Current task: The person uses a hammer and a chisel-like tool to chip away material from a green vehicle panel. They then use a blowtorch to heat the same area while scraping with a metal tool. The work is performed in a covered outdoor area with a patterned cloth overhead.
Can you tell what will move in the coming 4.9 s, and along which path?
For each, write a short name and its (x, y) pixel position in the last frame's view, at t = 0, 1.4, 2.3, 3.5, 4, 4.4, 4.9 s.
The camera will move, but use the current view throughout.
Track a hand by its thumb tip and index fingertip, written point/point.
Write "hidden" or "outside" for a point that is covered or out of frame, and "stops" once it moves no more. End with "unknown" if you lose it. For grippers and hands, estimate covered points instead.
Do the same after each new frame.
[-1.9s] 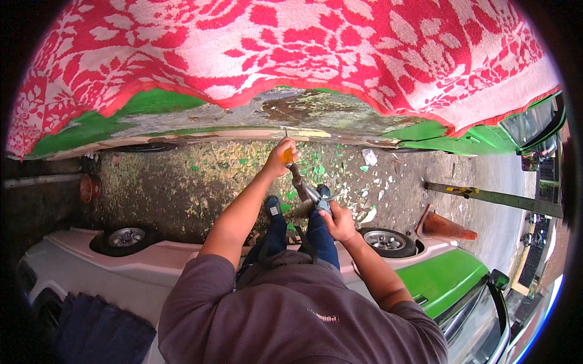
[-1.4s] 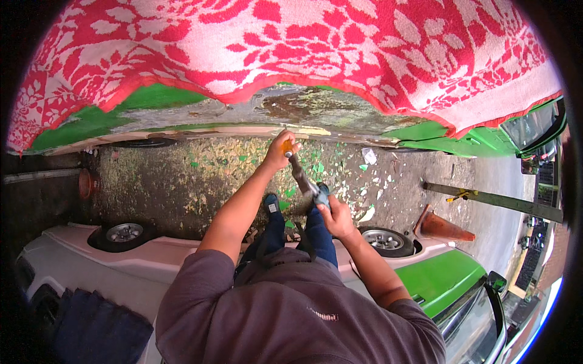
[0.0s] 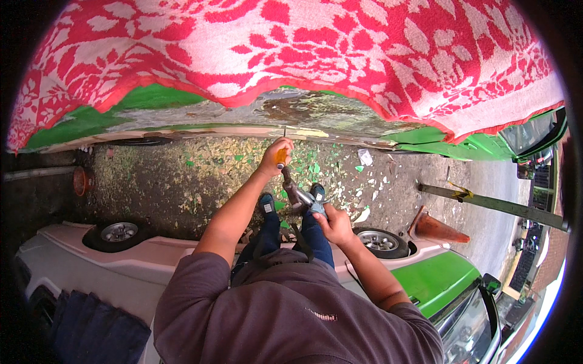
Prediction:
hammer with blue-grey handle: (307, 198) (305, 197) (257, 177) (202, 251) (211, 295) (211, 292) (202, 295)
yellow-handled chisel tool: (282, 154) (258, 160) (189, 214) (232, 311) (248, 327) (243, 309) (236, 298)
left hand: (288, 159)/(285, 153) (267, 159)/(264, 156) (202, 202)/(196, 204) (234, 292)/(227, 297) (244, 309)/(243, 315) (241, 296)/(241, 300) (239, 287)/(236, 292)
right hand: (313, 210)/(324, 212) (311, 212)/(321, 213) (274, 185)/(290, 180) (217, 240)/(219, 231) (218, 281)/(211, 277) (215, 284)/(209, 282) (204, 286)/(198, 286)

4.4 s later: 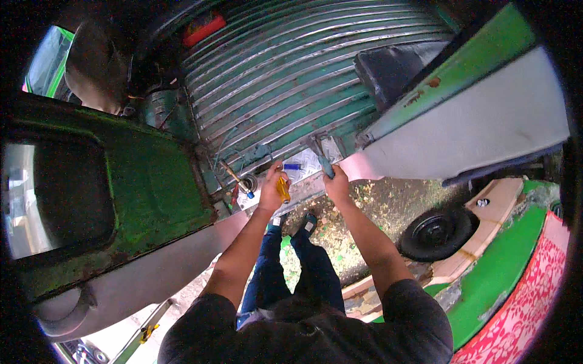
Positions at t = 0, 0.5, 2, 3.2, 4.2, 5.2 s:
hammer with blue-grey handle: (323, 159) (328, 134) (328, 136) (333, 141) stops
yellow-handled chisel tool: (281, 187) (289, 171) (292, 161) stops
gas canister blowtorch: (247, 186) (247, 186) (247, 186) (249, 185) (298, 253) (402, 335)
blue lighter: (292, 167) (292, 167) (292, 167) (290, 172) (365, 272) (410, 339)
left hand: (287, 182)/(284, 178) (287, 173)/(289, 165) (285, 168)/(283, 150) (260, 196)/(246, 185) (294, 244)/(289, 209) (380, 310)/(395, 285)
right hand: (323, 174)/(329, 168) (330, 148)/(336, 142) (332, 161)/(337, 147) (295, 182)/(301, 175) (346, 262)/(353, 260) (404, 318)/(394, 314)

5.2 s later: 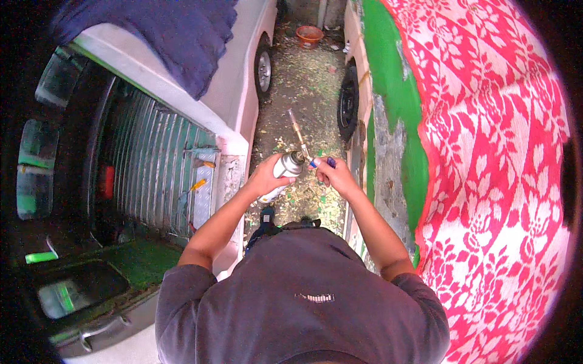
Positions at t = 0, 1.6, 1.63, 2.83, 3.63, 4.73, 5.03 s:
gas canister blowtorch: (287, 167) (284, 153) (284, 152) (282, 148) (278, 146) (283, 153) (283, 151)
blue lighter: (331, 163) (321, 155) (321, 154) (337, 139) (335, 136) (322, 116) (327, 124)
left hand: (294, 180)/(284, 157) (290, 169)/(285, 141) (290, 169)/(285, 141) (285, 164)/(286, 137) (282, 164)/(285, 135) (283, 173)/(291, 142) (284, 172)/(292, 140)
right hand: (314, 161)/(311, 170) (307, 152)/(309, 162) (306, 152)/(310, 162) (332, 149)/(333, 137) (328, 138)/(330, 138) (325, 105)/(319, 118) (333, 111)/(321, 122)

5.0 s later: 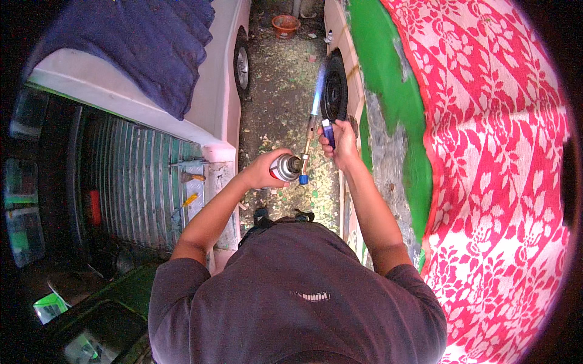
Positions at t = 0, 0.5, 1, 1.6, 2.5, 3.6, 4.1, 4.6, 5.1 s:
gas canister blowtorch: (285, 167) (289, 152) (288, 153) (291, 155) (291, 154) (291, 153) (291, 152) (266, 175) (229, 221)
blue lighter: (329, 134) (329, 154) (330, 152) (330, 158) (331, 157) (332, 156) (332, 156) (309, 151) (244, 184)
left hand: (287, 188)/(291, 153) (293, 170)/(285, 138) (295, 170)/(285, 138) (295, 172)/(288, 141) (296, 170)/(288, 138) (296, 169)/(289, 138) (297, 168)/(289, 137) (276, 187)/(259, 163) (241, 225)/(220, 217)
right hand: (335, 120)/(322, 132) (313, 157)/(321, 156) (314, 156)/(320, 155) (319, 157)/(321, 157) (319, 155)/(323, 155) (318, 155)/(325, 156) (318, 155)/(324, 155) (314, 142)/(302, 149) (246, 182)/(242, 182)

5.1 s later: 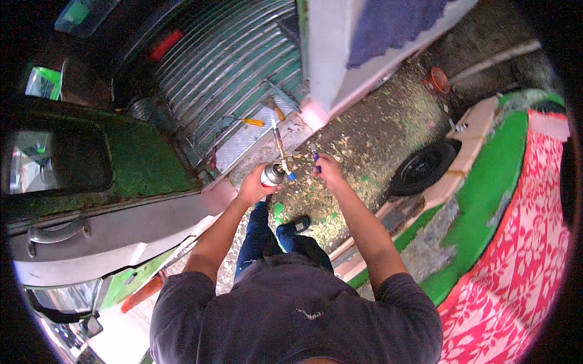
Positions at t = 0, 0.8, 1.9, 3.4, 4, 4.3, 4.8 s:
gas canister blowtorch: (272, 175) (239, 157) (272, 167) (325, 249) (330, 251) (330, 253) (323, 258)
blue lighter: (317, 162) (272, 117) stops
wooden-handled metal scraper: (276, 109) (276, 109) (334, 169) (304, 300) (313, 301) (321, 302) (311, 312)
left hand: (279, 189)/(268, 164) (246, 165)/(235, 149) (271, 180)/(271, 157) (315, 248)/(331, 252) (320, 250)/(335, 254) (320, 252)/(334, 256) (315, 256)/(328, 261)
right hand: (316, 161)/(312, 157) (278, 125)/(277, 116) (325, 185)/(337, 179) (291, 293)/(292, 297) (307, 298)/(305, 301) (315, 298)/(315, 302) (305, 309)/(303, 311)

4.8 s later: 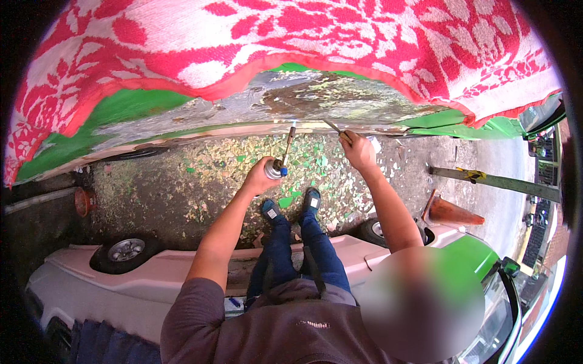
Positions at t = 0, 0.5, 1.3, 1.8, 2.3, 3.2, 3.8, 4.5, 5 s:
gas canister blowtorch: (275, 169) (287, 168) (294, 163) (300, 162) (301, 162) (305, 160) (299, 158) (275, 162) (281, 168)
wooden-handled metal scraper: (338, 131) (342, 131) (339, 129) (351, 131) (353, 131) (355, 132) (355, 142) (340, 126) (337, 129)
left hand: (281, 181)/(273, 159) (292, 180)/(285, 160) (297, 176)/(292, 156) (304, 174)/(298, 153) (304, 175)/(299, 154) (309, 173)/(302, 152) (302, 171)/(297, 152) (279, 176)/(273, 154) (284, 182)/(280, 159)
right hand: (341, 138)/(345, 134) (344, 139)/(348, 134) (341, 135)/(345, 132) (353, 140)/(356, 134) (355, 140)/(359, 134) (357, 141)/(361, 135) (355, 148)/(359, 144) (341, 133)/(346, 130) (341, 138)/(345, 136)

